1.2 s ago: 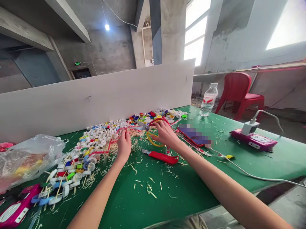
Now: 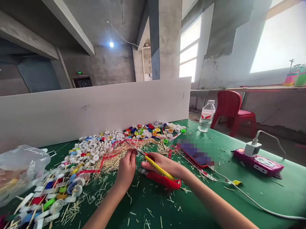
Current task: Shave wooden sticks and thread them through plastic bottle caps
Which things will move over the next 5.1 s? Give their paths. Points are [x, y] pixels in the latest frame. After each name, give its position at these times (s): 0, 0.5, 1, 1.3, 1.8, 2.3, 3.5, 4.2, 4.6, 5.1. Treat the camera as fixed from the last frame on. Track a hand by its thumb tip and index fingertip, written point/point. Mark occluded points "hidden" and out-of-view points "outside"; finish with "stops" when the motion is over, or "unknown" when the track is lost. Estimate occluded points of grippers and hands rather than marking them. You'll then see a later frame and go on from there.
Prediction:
thin wooden stick: [136, 145] [135, 146] [133, 148] [131, 146] [135, 148] [136, 150] [139, 151] [138, 151] [138, 150] [138, 154]
left hand: [134, 151]/[137, 153] [132, 152]/[134, 152] [130, 153]/[130, 150] [130, 152]/[128, 150] [130, 155]/[132, 151] [134, 156]/[135, 153] [135, 158]/[138, 152] [136, 157]/[137, 153] [135, 156]/[137, 153] [136, 158]/[136, 158]
right hand: [139, 165]/[149, 164] [137, 164]/[147, 165] [138, 161]/[149, 168] [137, 162]/[149, 167] [139, 160]/[150, 167] [138, 162]/[147, 162] [140, 159]/[149, 166] stops

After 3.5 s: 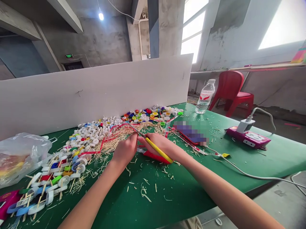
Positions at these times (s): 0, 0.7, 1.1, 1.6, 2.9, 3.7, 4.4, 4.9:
scissors with red and yellow handles: [148, 141] [147, 141] [147, 140] [147, 142] [144, 139] [143, 137] [149, 133] [146, 136]
thin wooden stick: [138, 133] [136, 133] [136, 132] [136, 135] hidden hidden [123, 125] [133, 130]
left hand: [133, 139]/[136, 134] [134, 138]/[136, 135] [134, 137]/[135, 135] [134, 139]/[135, 139] [142, 133]/[132, 135] [141, 129]/[133, 131] [120, 127]/[122, 125] [129, 136]/[132, 133]
right hand: [138, 139]/[147, 146] [136, 140]/[146, 144] [137, 140]/[146, 143] [138, 140]/[147, 145] [139, 142]/[145, 137] [140, 140]/[145, 136] [142, 131]/[152, 135] [137, 139]/[149, 138]

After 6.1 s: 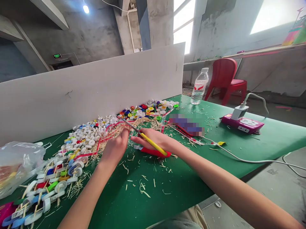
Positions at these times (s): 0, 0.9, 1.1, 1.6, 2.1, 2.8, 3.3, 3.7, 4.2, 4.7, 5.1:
thin wooden stick: [129, 130] [132, 130] [132, 131] hidden hidden hidden [118, 124] [128, 129] hidden hidden hidden
left hand: [123, 135]/[126, 134] [127, 135]/[128, 132] [129, 135]/[130, 133] [131, 135]/[126, 123] [135, 133]/[126, 135] [131, 131]/[124, 137] [114, 129]/[111, 121] [129, 133]/[130, 130] [126, 133]/[127, 130] [123, 132]/[125, 128] [116, 129]/[119, 128]
right hand: [131, 139]/[142, 142] [134, 134]/[144, 141] [133, 134]/[143, 136] [135, 135]/[143, 129] [137, 137]/[139, 134] [131, 143]/[139, 137] [134, 132]/[146, 127] [132, 135]/[144, 132] [131, 142]/[141, 133] [130, 146]/[139, 136] [132, 148]/[138, 135]

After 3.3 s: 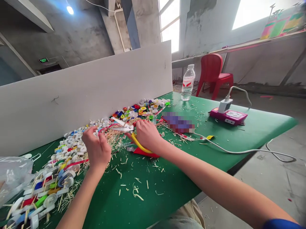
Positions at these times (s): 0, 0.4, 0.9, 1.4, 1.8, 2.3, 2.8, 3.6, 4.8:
scissors with red and yellow handles: [134, 132] [132, 133] [131, 136] [128, 136] [129, 135] [137, 128] [140, 135] [141, 141] [141, 141]
thin wooden stick: [106, 128] [119, 132] hidden hidden hidden [107, 130] [113, 134] hidden hidden
left hand: [102, 134]/[99, 126] [119, 136]/[121, 133] [115, 137]/[117, 133] [113, 136]/[115, 132] [106, 133]/[109, 132] [106, 135]/[109, 135] [111, 137]/[114, 137] [123, 141]/[122, 142] [123, 144]/[125, 138]
right hand: [124, 135]/[137, 129] [122, 138]/[136, 133] [121, 146]/[131, 135] [120, 150]/[130, 138] [122, 152]/[129, 137] [133, 134]/[141, 130] [142, 139]/[143, 135] [126, 140]/[127, 140] [136, 130]/[138, 132]

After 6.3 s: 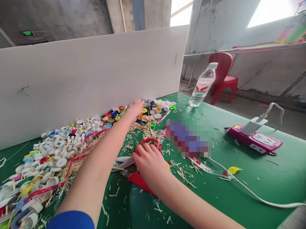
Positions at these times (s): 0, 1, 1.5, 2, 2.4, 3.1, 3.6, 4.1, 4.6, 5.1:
white plastic bottle cap: hidden [146, 99] [146, 99] [134, 102] [115, 170] [115, 207] stops
left hand: [145, 110]/[144, 106] [146, 101]/[145, 97] [145, 100]/[146, 96] [133, 101]/[135, 105] [113, 166]/[117, 175] [101, 188]/[105, 185] [102, 182]/[107, 173] [97, 178]/[101, 170] [18, 183]/[38, 158] [94, 177]/[99, 171]
right hand: [139, 161]/[138, 161] [140, 158]/[136, 160] [139, 159]/[137, 160] [137, 157]/[136, 157] [133, 152]/[135, 154] [123, 159]/[125, 159] [137, 157]/[138, 158] [163, 139]/[169, 147] [163, 136]/[165, 142] [142, 148]/[143, 147]

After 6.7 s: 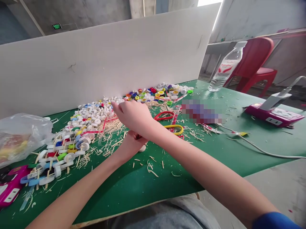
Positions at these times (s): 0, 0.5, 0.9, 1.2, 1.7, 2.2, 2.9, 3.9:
white plastic bottle cap: [142, 148] [142, 148] [142, 148] [142, 148] [142, 148] [138, 141] [123, 139] [135, 170]
left hand: [147, 138]/[141, 140] [146, 136]/[143, 142] [149, 136]/[143, 142] [148, 135]/[143, 143] [151, 135]/[144, 144] [140, 124]/[135, 136] [110, 106]/[111, 124] [32, 90]/[49, 109]
right hand: [113, 103]/[122, 117] [110, 115]/[119, 124] [109, 118]/[119, 127] [108, 119]/[118, 130] [105, 122]/[121, 131] [125, 106]/[125, 116] [122, 139]/[129, 143] [128, 163]/[133, 174]

